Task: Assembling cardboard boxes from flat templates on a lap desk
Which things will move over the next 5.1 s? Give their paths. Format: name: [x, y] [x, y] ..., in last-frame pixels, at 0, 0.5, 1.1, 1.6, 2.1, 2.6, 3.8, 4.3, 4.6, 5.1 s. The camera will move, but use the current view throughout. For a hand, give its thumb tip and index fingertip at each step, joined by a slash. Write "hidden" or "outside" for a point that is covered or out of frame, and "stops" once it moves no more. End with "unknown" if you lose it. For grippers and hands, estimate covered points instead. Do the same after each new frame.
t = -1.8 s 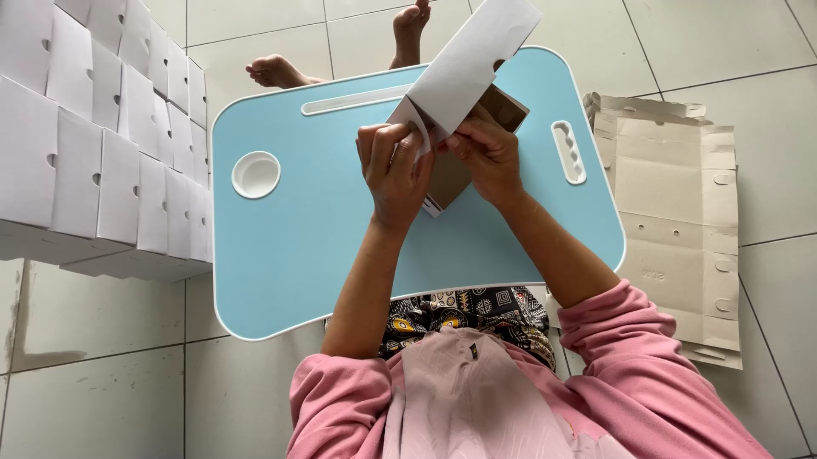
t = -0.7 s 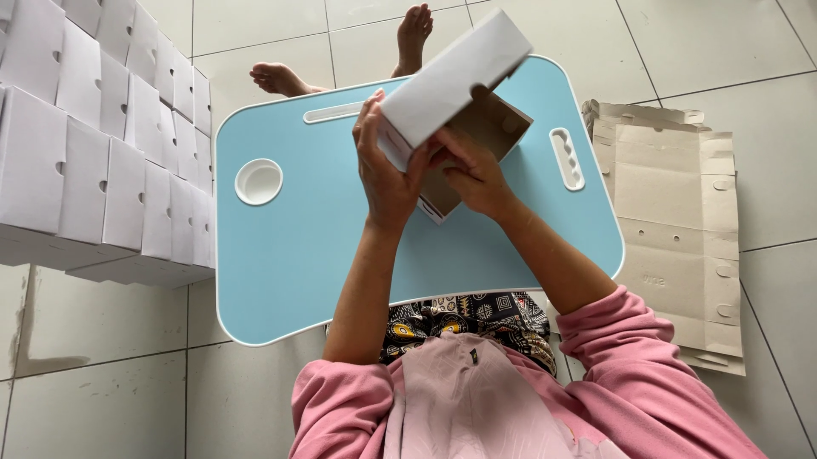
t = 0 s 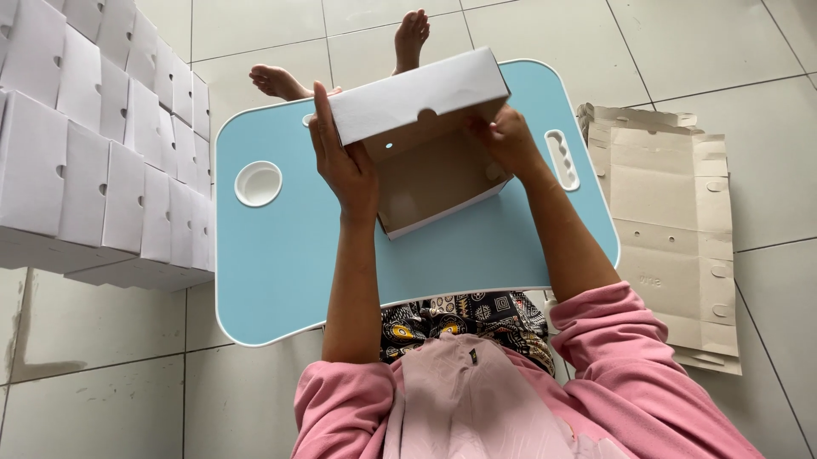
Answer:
white cardboard box: [428, 140] [432, 132] [427, 136] [424, 155] [420, 153] [419, 156] [403, 125] [399, 123] [399, 126] [393, 130]
left hand: [336, 136]/[315, 90] [365, 148]/[340, 108] [351, 127]/[353, 121] [357, 147]/[353, 115] [326, 162]/[337, 104] [360, 168]/[364, 122] [386, 149]/[386, 139] [403, 157]/[408, 144] [391, 146]/[383, 130] [352, 148]/[327, 115]
right hand: [474, 120]/[485, 129] [487, 105]/[491, 120] [485, 104]/[482, 109] [473, 120]/[462, 93] [505, 126]/[472, 83] [474, 121]/[456, 92] [426, 164]/[421, 133] [428, 160]/[419, 143] [429, 157]/[417, 143] [436, 130]/[440, 109]

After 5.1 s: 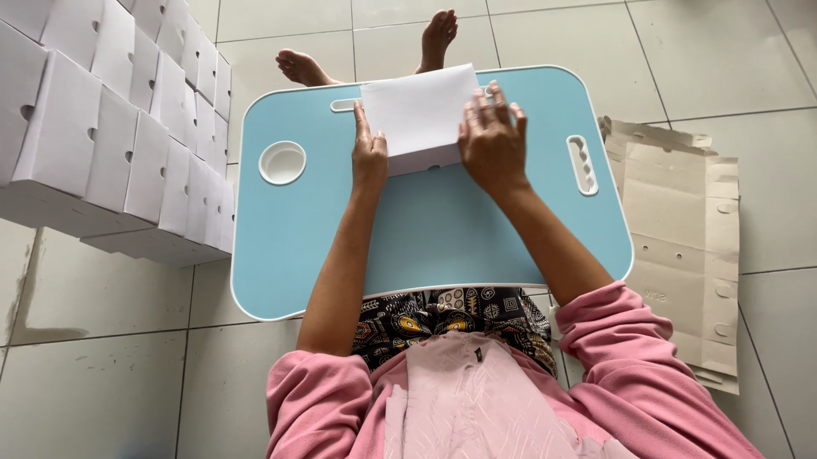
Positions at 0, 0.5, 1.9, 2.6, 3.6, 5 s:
white cardboard box: [419, 120] [418, 121] [113, 286] [188, 313] [196, 283] [199, 231]
left hand: [376, 135]/[354, 100] [379, 135]/[360, 101] [102, 350]/[48, 355] [186, 346]/[182, 348] [230, 315]/[227, 315] [322, 195]/[313, 162]
right hand: [462, 123]/[468, 103] [416, 115]/[421, 84] [418, 143]/[408, 138] [426, 151]/[420, 149] [435, 153]/[429, 153] [423, 173]/[415, 160]

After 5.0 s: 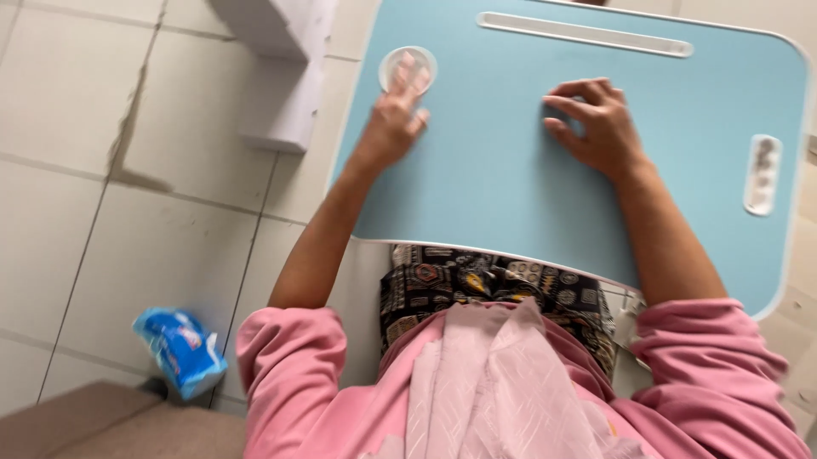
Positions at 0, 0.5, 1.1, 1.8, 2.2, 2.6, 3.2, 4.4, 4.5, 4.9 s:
flat cardboard box template: hidden [781, 260] [781, 260] [792, 291] outside outside [715, 146] [601, 139] stops
left hand: [425, 112]/[427, 71] [559, 137]/[561, 91] [596, 137]/[602, 93] [614, 135]/[625, 90] [613, 136]/[624, 93] [607, 80]/[623, 48] [495, 53]/outside [448, 208]/[452, 162] [454, 213]/[478, 174] [486, 251]/[505, 216]
right hand: [548, 119]/[545, 101] [625, 113]/[622, 87] [683, 249]/[711, 240] [723, 264]/[713, 282] outside [679, 127]/[690, 149] [596, 250]/[615, 196] [594, 234]/[606, 206] [587, 234]/[597, 205] [524, 275]/[551, 223]

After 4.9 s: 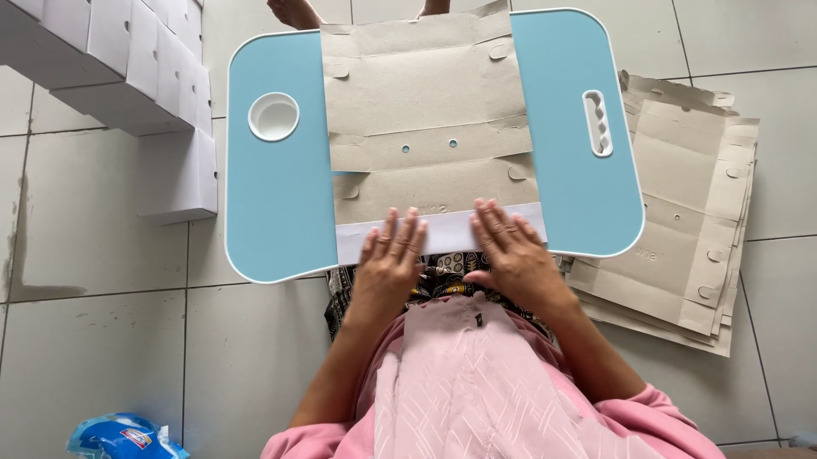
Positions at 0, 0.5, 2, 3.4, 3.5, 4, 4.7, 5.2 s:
flat cardboard box template: [430, 143] [430, 163] [429, 123] [431, 133] stops
left hand: [423, 265]/[427, 228] [366, 274]/[367, 248] [474, 170]/[459, 121] [441, 134]/[437, 105] [439, 130]/[427, 93] [387, 100]/[370, 67] [472, 139]/[469, 101] [395, 101]/[377, 71]
right hand: [464, 277]/[471, 221] [542, 255]/[534, 238] [445, 55]/[455, 32] [446, 68]/[450, 71] [445, 74]/[449, 78] [397, 111]/[384, 86] [471, 87]/[481, 56] [474, 88]/[480, 59]

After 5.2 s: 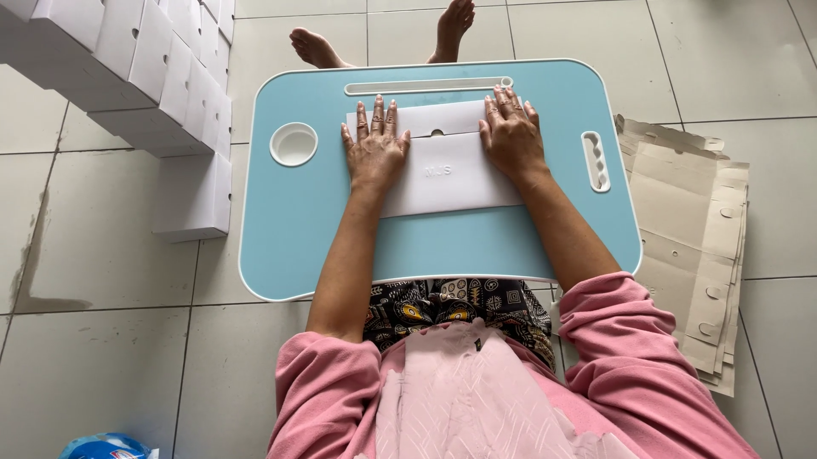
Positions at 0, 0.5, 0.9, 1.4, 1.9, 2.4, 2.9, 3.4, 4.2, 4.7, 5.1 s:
flat cardboard box template: [442, 158] [441, 156] [440, 158] [441, 157] [442, 148] [449, 179] [450, 176] [449, 176] [452, 175] [445, 166] [445, 167]
left hand: [408, 131]/[392, 104] [407, 130]/[391, 103] [408, 131]/[392, 104] [407, 121]/[403, 109] [413, 130]/[409, 114] [433, 277]/[429, 263] [410, 270]/[397, 227] [388, 275]/[382, 256] [384, 278]/[388, 297] [370, 269]/[368, 237] [385, 282]/[404, 273]
right hand: [480, 122]/[487, 97] [471, 128]/[477, 127] [466, 134]/[476, 132] [460, 134]/[480, 129] [479, 131]/[500, 128] [487, 279]/[481, 261] [517, 248]/[516, 219] [546, 260]/[551, 220] [548, 254]/[539, 276] [543, 251]/[594, 223] [525, 262]/[537, 236]

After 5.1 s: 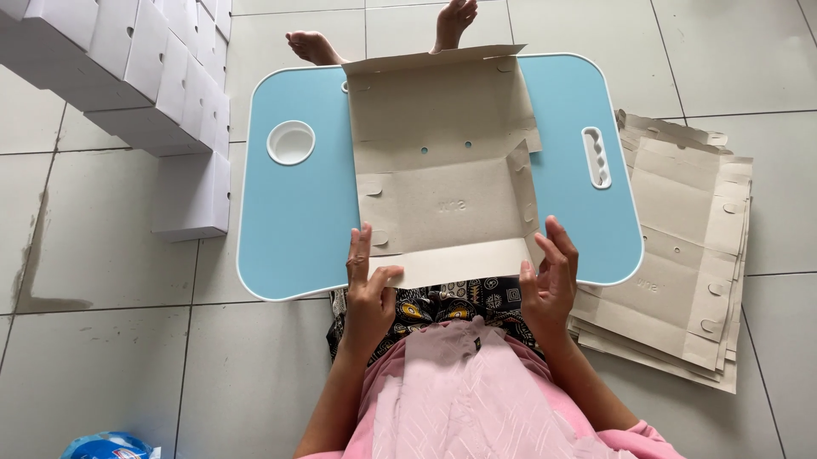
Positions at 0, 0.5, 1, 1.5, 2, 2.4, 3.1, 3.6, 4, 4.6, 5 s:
left hand: [384, 283]/[404, 273] [385, 279]/[337, 252] [454, 293]/[454, 265] [447, 301]/[483, 268] [456, 295]/[462, 260] [341, 252]/[333, 225] [492, 266]/[484, 223] [498, 286]/[491, 233] [447, 251]/[446, 207] [409, 177]/[416, 149] [475, 172]/[465, 136]
right hand: [526, 262]/[539, 236] [479, 281]/[477, 263] [492, 275]/[483, 261] [560, 239]/[557, 220] [493, 236]/[480, 212] [496, 235]/[483, 212] [537, 203]/[527, 176] [527, 94]/[515, 76] [468, 135]/[454, 127] [467, 136]/[458, 132] [487, 124]/[526, 82]

